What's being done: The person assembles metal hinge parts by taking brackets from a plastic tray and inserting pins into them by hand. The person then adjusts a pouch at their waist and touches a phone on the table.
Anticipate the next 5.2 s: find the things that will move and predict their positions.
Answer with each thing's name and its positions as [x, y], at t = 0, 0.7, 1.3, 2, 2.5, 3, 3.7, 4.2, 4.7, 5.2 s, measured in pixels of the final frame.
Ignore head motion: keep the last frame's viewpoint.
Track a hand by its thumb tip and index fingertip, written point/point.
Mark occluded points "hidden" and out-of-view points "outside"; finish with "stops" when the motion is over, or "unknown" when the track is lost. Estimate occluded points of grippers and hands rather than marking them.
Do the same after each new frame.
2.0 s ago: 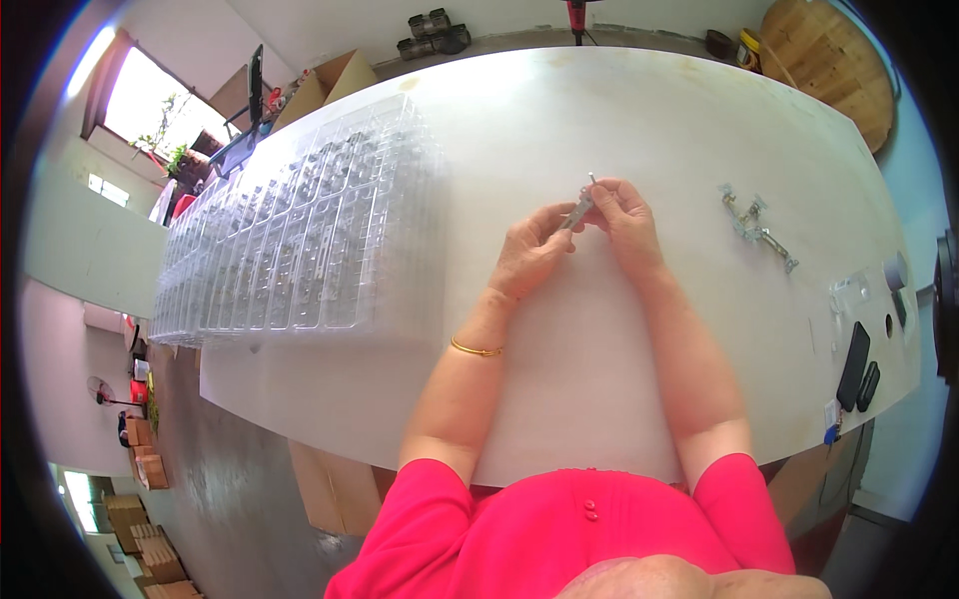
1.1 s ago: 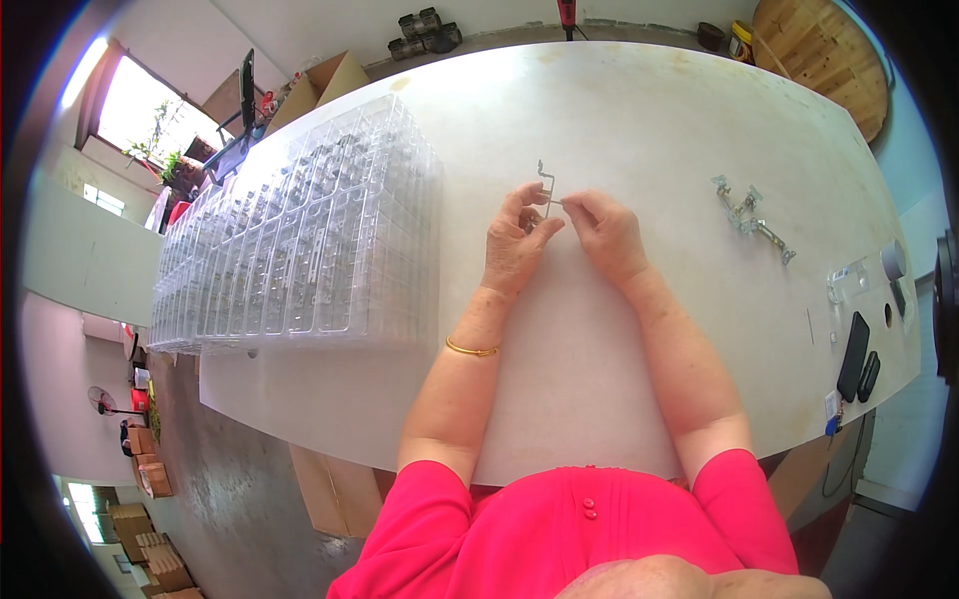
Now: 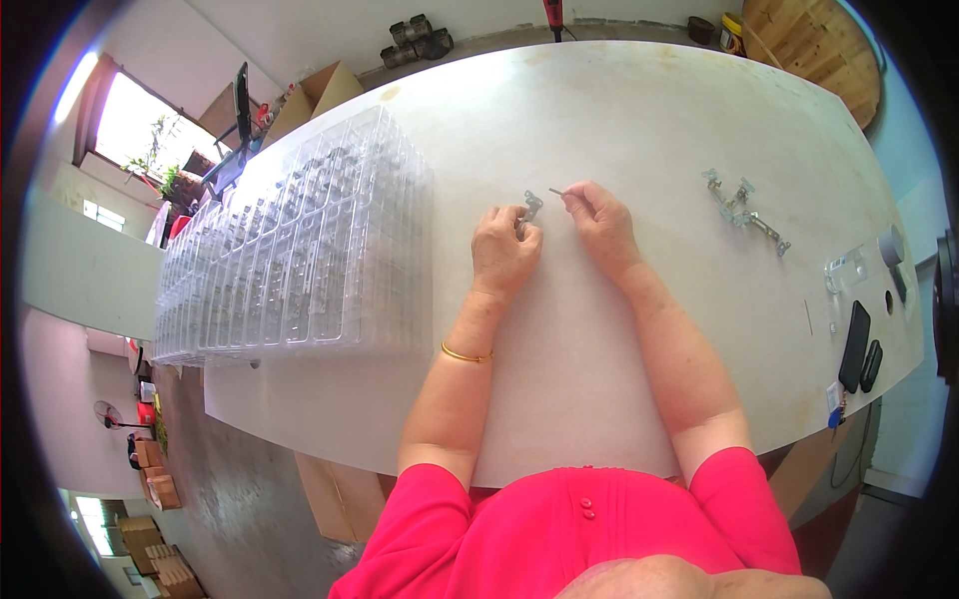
metal hinge bracket: [527, 213] [497, 196] [329, 247] [353, 236] hidden hidden hidden hidden hidden hidden
thin metal pin: [559, 192] [569, 186] [561, 190] [561, 191] [529, 199] [519, 204] [514, 205] [525, 194] [566, 177] [568, 179]
metal hinge bracket: [721, 196] [721, 196] [721, 196] [721, 196] [721, 196] [706, 192] [735, 196] [531, 126] [528, 243] [557, 254]
left hand: [525, 226]/[521, 212] [499, 215]/[491, 196] [336, 252]/[325, 242] [353, 243]/[336, 229] [660, 227]/[661, 214] [699, 222]/[706, 206] [714, 176]/[707, 174] [495, 140]/[493, 134] [489, 242]/[487, 245] [556, 262]/[548, 243]
right hand: [569, 198]/[570, 198] [575, 190]/[574, 193] [569, 194]/[569, 198] [570, 196]/[570, 197] [536, 203]/[538, 202] [531, 206]/[529, 206] [532, 214]/[533, 221] [537, 200]/[535, 199] [576, 182]/[573, 184] [576, 186]/[574, 186]

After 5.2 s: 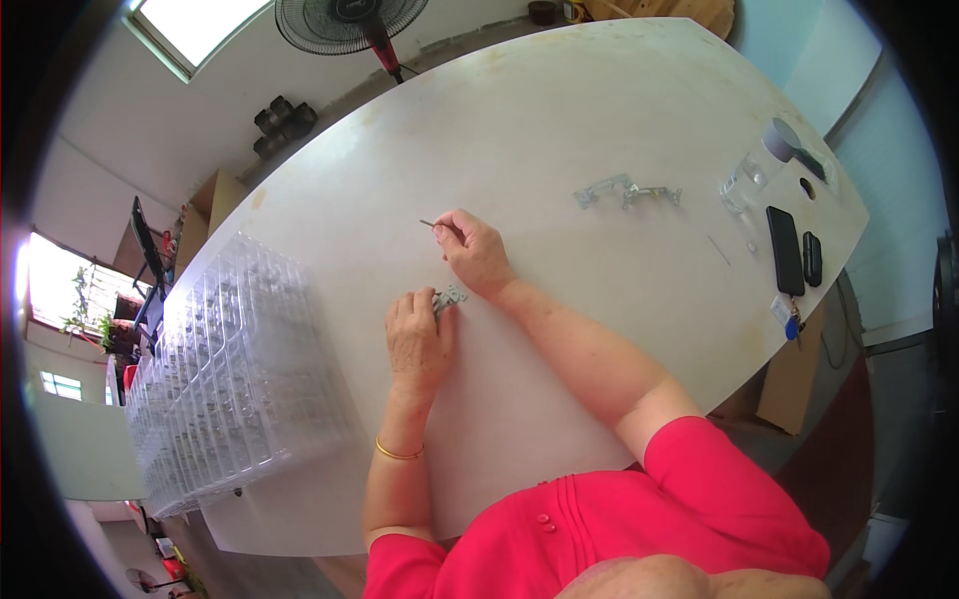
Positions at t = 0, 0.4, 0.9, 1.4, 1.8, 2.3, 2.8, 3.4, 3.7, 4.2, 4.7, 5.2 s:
thin metal pin: [430, 225] [421, 233] [407, 258] [402, 270] [402, 272] [404, 270] [406, 279] [407, 275] [416, 271] [415, 275] [411, 263] [408, 274]
metal hinge bracket: [442, 301] [413, 305] [390, 304] [390, 310] [391, 312] [391, 303] [387, 304] [390, 295] [394, 292] [403, 295] [384, 289] [389, 290]
left hand: [447, 308]/[432, 293] [407, 291]/[420, 293] [377, 292]/[394, 286] [378, 297]/[396, 292] [379, 300]/[397, 296] [380, 296]/[397, 294] [380, 292]/[396, 290] [386, 288]/[397, 289] [395, 286]/[402, 287] [414, 286]/[418, 287] [377, 290]/[394, 287] [383, 290]/[396, 288]
right hand: [439, 229]/[438, 229] [431, 238]/[430, 240] [417, 262]/[416, 264] [416, 272]/[414, 273] [418, 274]/[416, 275] [419, 272]/[416, 271] [416, 281]/[414, 281] [418, 277]/[418, 276] [427, 274]/[423, 267] [425, 276]/[422, 278] [416, 267]/[417, 269] [420, 276]/[424, 279]

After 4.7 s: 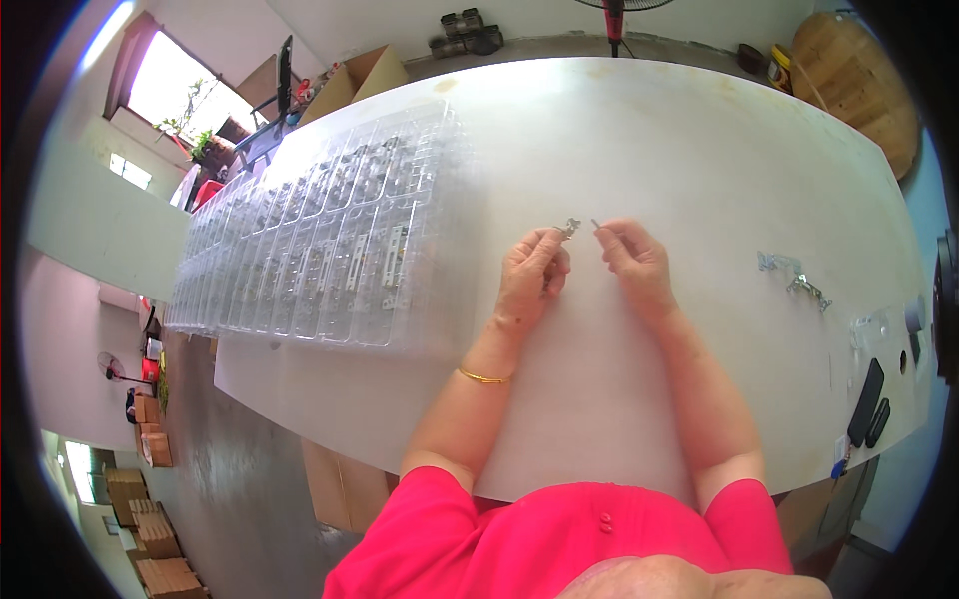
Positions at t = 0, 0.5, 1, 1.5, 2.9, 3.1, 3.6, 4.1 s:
metal hinge bracket: [565, 235] [571, 239] [576, 246] [588, 262] [564, 231] [571, 237] [569, 244] [584, 253]
left hand: [552, 231]/[567, 238] [560, 235]/[569, 240] [585, 248]/[580, 238] [603, 266]/[593, 264] [555, 233]/[574, 239] [556, 233]/[573, 246] [564, 237]/[574, 248] [586, 251]/[586, 255]
right hand: [601, 232]/[599, 235] [598, 242]/[599, 247] [607, 245]/[589, 244] [610, 244]/[606, 253] [605, 226]/[603, 231] [595, 234]/[593, 240] stops

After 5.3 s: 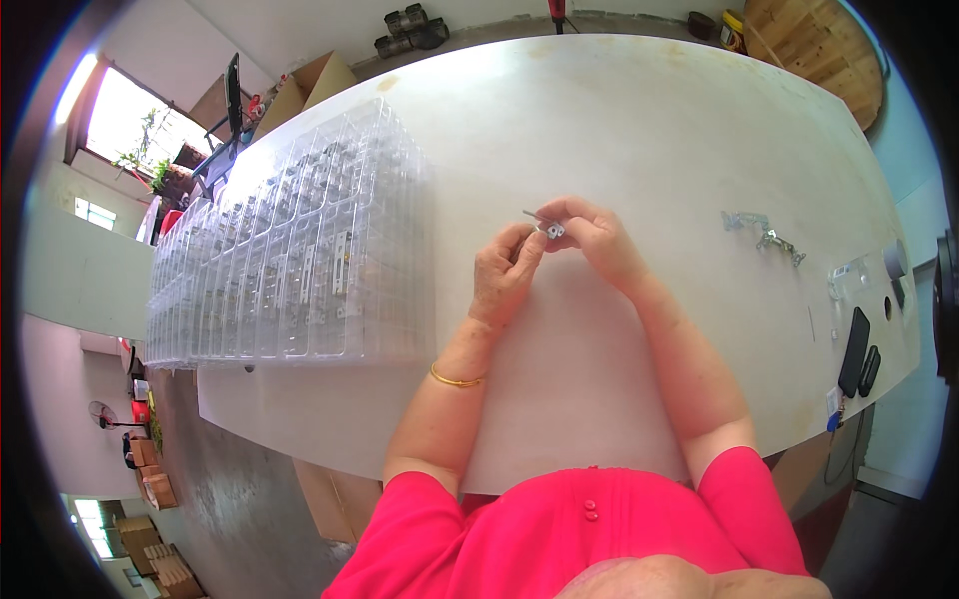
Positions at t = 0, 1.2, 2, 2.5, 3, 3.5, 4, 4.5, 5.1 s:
thin metal pin: [532, 216] [555, 194] [535, 230] [538, 229] [562, 192] [570, 180] [541, 201] [542, 202] [528, 201]
metal hinge bracket: [550, 231] [556, 230] [530, 210] [523, 211] [557, 224] [534, 213] [331, 141] [351, 149] hidden
left hand: [539, 235]/[541, 238] [547, 249]/[552, 221] [537, 239]/[520, 202] [524, 235]/[514, 207] [555, 241]/[553, 224] [525, 243]/[515, 238] [328, 137]/[318, 149] [346, 151]/[331, 150] [556, 296]/[540, 287]
right hand: [566, 215]/[544, 215] [564, 199]/[555, 200] [553, 227]/[551, 227] [552, 226]/[557, 225] [571, 192]/[567, 201] [576, 183]/[571, 188] [549, 204]/[550, 212] [552, 206]/[553, 214] [540, 203]/[541, 202]

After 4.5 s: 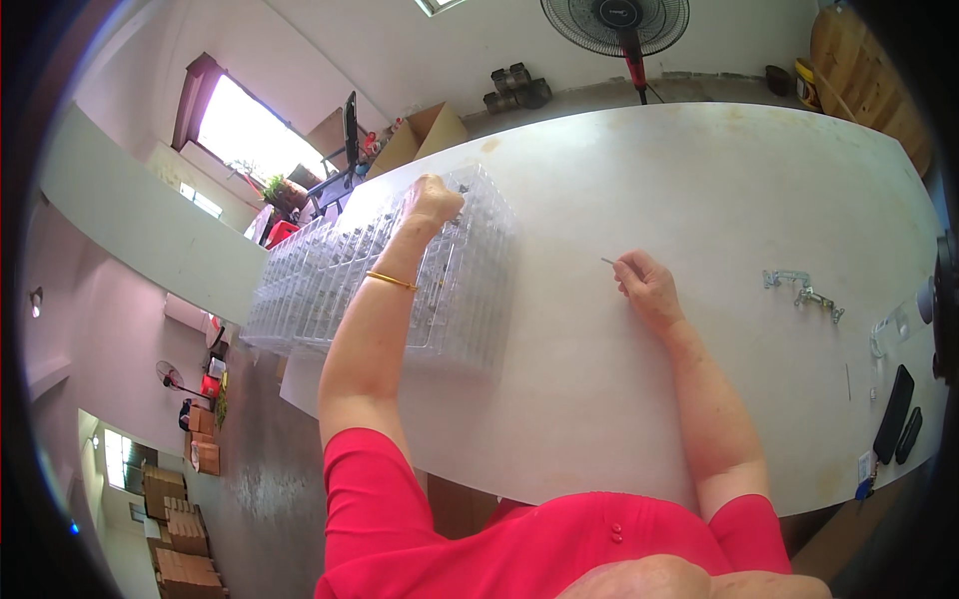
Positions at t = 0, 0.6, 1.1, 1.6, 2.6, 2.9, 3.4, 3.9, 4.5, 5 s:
thin metal pin: [608, 261] [598, 259] [790, 322] [856, 377] [863, 379] stops
left hand: [451, 202]/[440, 199] [602, 335]/[592, 327] [647, 376]/[643, 372] [642, 374]/[641, 371] [642, 365]/[642, 362] [638, 362]/[638, 359] [648, 527]/[652, 525] [630, 569]/[631, 565] [644, 583]/[639, 578] [635, 589]/[634, 577]
right hand: [618, 265]/[618, 271] [607, 261]/[609, 261] [792, 332]/[794, 333] [857, 385]/[860, 386] [846, 448]/[849, 446] [825, 497]/[821, 499] outside outside outside outside

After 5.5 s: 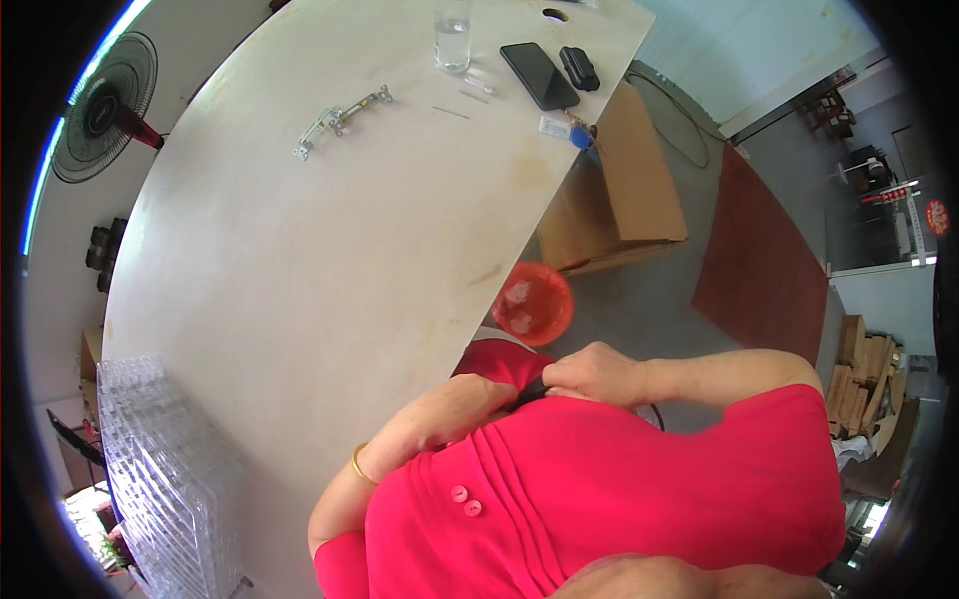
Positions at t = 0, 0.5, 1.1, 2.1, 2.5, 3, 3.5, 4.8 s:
left hand: [507, 416]/[495, 414] [464, 446]/[450, 442] [438, 499]/[432, 488] [421, 435]/[415, 433] [483, 416]/[466, 407] [479, 394]/[475, 395] [474, 381]/[466, 382] [479, 383]/[469, 386]
right hand: [552, 394]/[564, 385] [503, 405]/[510, 394] [431, 457]/[432, 449] [562, 356]/[559, 347] [563, 385]/[566, 372] [553, 363]/[562, 360] [548, 364]/[526, 358] [534, 393]/[510, 395]

